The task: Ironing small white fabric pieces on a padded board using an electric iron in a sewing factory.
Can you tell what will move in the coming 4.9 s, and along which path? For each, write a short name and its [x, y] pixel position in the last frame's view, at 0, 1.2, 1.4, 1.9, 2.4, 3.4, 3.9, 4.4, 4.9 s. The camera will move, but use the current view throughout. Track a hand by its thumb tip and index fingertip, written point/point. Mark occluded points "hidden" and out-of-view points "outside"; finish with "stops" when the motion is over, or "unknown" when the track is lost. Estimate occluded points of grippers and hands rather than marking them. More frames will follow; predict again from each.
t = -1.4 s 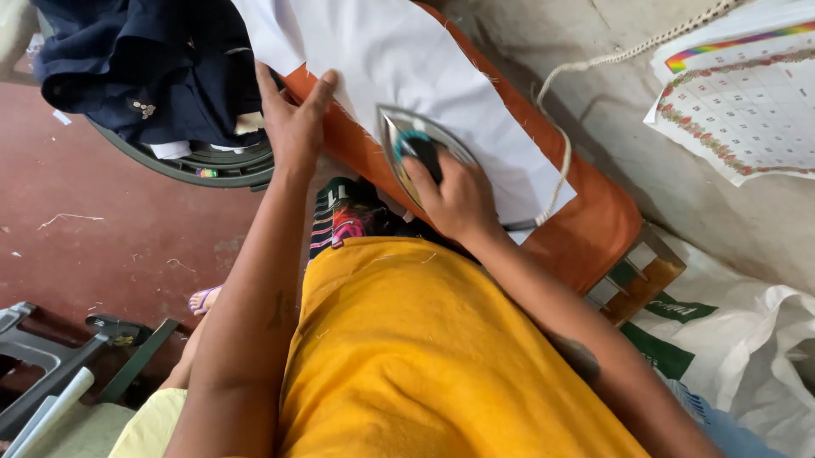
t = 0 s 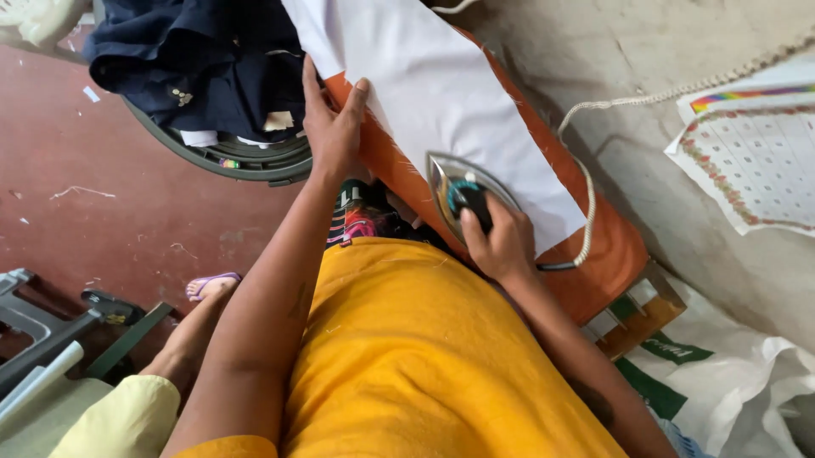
electric iron with black and teal handle: [469, 201] [563, 303] [594, 301] [618, 320] [618, 320] [530, 260] [499, 186] [459, 114] [498, 203]
long white fabric piece: [427, 95] [438, 130] [450, 129] [443, 132] [403, 185] [429, 142] [423, 128] [410, 132] [409, 139]
left hand: [360, 84]/[308, 53] [333, 79]/[279, 62] [347, 57]/[309, 54] [312, 65]/[304, 87] [280, 32]/[265, 29] [432, 140]/[426, 92] [416, 119]/[399, 64] [385, 127]/[352, 80] [394, 135]/[317, 94]
right hand: [466, 212]/[467, 204] [584, 290]/[579, 283] [625, 287]/[606, 290] [483, 256]/[502, 241] [551, 284]/[550, 279] [526, 266]/[544, 248] [497, 188]/[514, 181] [457, 106]/[477, 97] [492, 198]/[506, 167]

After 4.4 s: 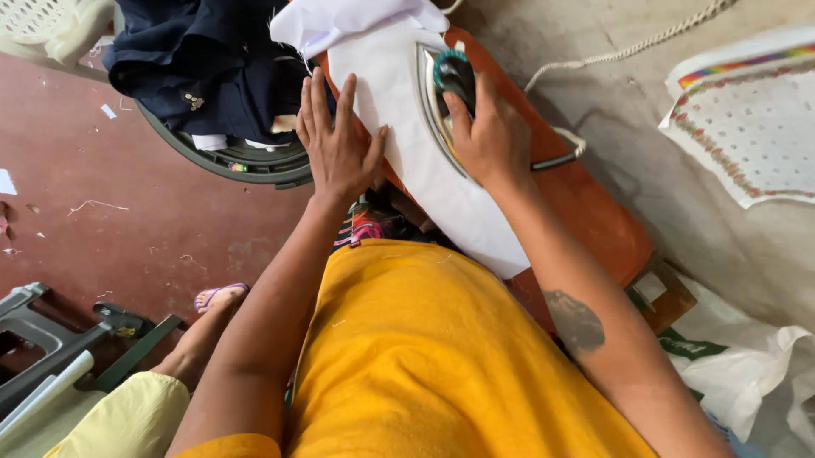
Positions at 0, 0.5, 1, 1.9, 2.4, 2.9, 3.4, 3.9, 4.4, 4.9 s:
electric iron with black and teal handle: [451, 99] [493, 186] [536, 256] [453, 125] [593, 325] [638, 339] [611, 381] hidden hidden hidden
long white fabric piece: [407, 127] [407, 134] [413, 133] [404, 125] [409, 136] [369, 180] [304, 216] outside outside outside
left hand: [384, 123]/[351, 78] [392, 129]/[318, 91] [392, 129]/[317, 95] [393, 129]/[318, 91] [346, 77]/[302, 53] [248, 156]/[259, 144] [176, 198]/[197, 171] outside outside outside
right hand: [451, 97]/[470, 90] [489, 187]/[501, 159] [533, 262]/[547, 246] [451, 112]/[470, 74] [595, 319]/[602, 321] [638, 320]/[632, 339] [746, 218]/[764, 176] [639, 128]/[607, 166] [122, 165]/[133, 131] outside

